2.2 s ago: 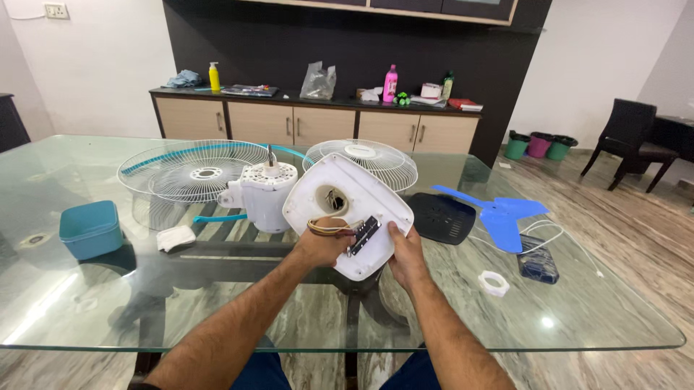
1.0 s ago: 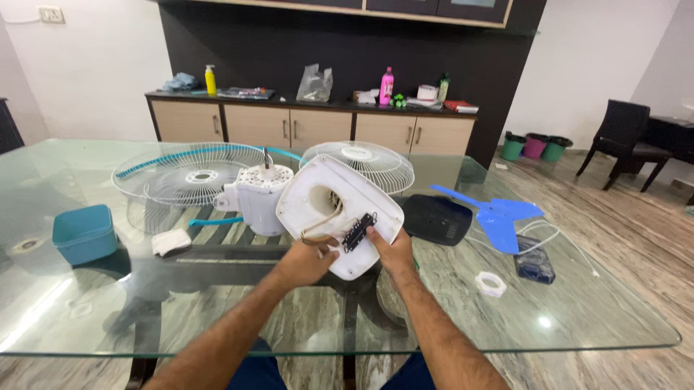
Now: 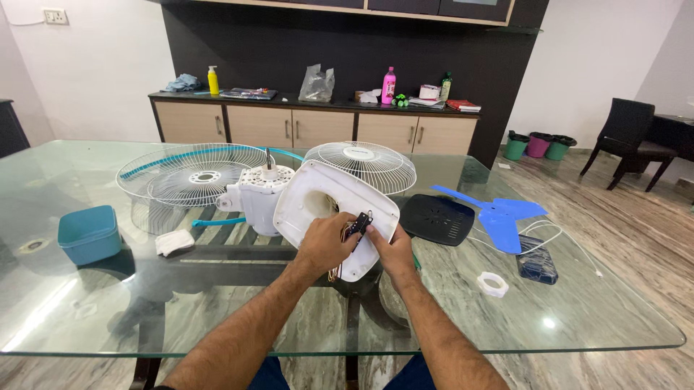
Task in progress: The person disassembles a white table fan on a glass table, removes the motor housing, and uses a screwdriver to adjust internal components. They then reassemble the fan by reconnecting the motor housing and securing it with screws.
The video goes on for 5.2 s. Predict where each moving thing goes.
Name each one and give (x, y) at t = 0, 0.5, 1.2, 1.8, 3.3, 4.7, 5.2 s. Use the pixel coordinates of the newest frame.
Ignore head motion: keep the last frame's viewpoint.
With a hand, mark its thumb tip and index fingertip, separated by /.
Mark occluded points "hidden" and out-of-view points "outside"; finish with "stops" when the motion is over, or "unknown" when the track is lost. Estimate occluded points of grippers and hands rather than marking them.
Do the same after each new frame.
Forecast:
white plastic fan base: (337, 219) (336, 219) (336, 221) (338, 217) (333, 220) (321, 228) (321, 224)
left hand: (358, 236)/(354, 222) (356, 238)/(353, 223) (355, 237)/(348, 222) (353, 236)/(348, 224) (333, 234)/(344, 216) (345, 237)/(332, 235) (346, 237)/(335, 228)
right hand: (369, 229)/(371, 222) (370, 231)/(374, 223) (368, 232)/(373, 222) (368, 234)/(373, 225) (366, 224)/(368, 218) (353, 236)/(357, 227) (353, 234)/(356, 228)

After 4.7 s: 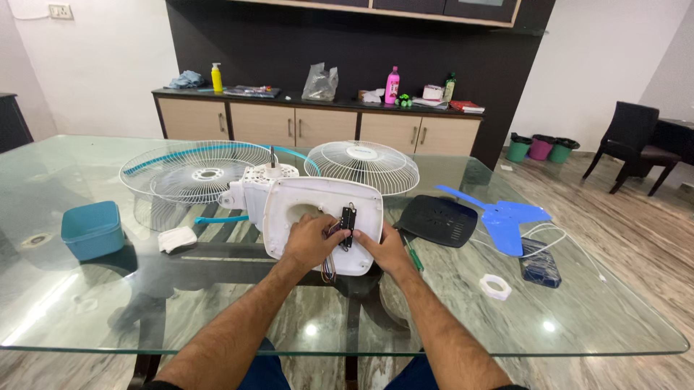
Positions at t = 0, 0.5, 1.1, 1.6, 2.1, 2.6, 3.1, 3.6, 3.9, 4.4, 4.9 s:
small metal screw: hidden hidden hidden hidden hidden hidden hidden hidden hidden (397, 251) (360, 203)
left hand: (348, 233)/(335, 231) (348, 233)/(338, 225) (348, 234)/(337, 225) (347, 231)/(332, 225) (345, 237)/(337, 166) (344, 233)/(327, 177) stops
right hand: (355, 232)/(359, 224) (356, 231)/(358, 225) (355, 233)/(360, 224) (353, 236)/(358, 224) (352, 238)/(357, 224) (428, 214)/(425, 216) (407, 241)/(402, 239) (393, 262)/(391, 257) (404, 251)/(402, 246) (398, 257)/(397, 254) (363, 209)/(363, 204)

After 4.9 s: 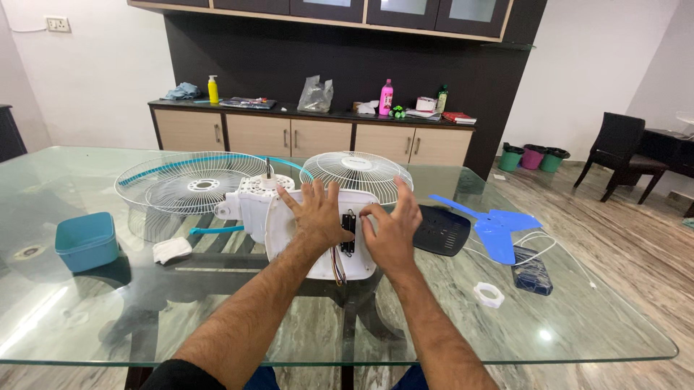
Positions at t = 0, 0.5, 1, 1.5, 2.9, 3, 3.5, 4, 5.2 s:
left hand: (350, 240)/(331, 185) (353, 240)/(330, 185) (354, 241)/(334, 189) (353, 239)/(332, 186) (351, 238)/(331, 184) (351, 236)/(333, 183) (344, 228)/(333, 184) (351, 242)/(332, 185) (356, 250)/(336, 193)
right hand: (363, 220)/(364, 216) (356, 220)/(358, 217) (359, 212)/(362, 213) (354, 217)/(358, 213) (355, 221)/(352, 214) (353, 225)/(353, 215) (352, 216)/(358, 212) (346, 268)/(346, 264) (318, 289)/(315, 277)

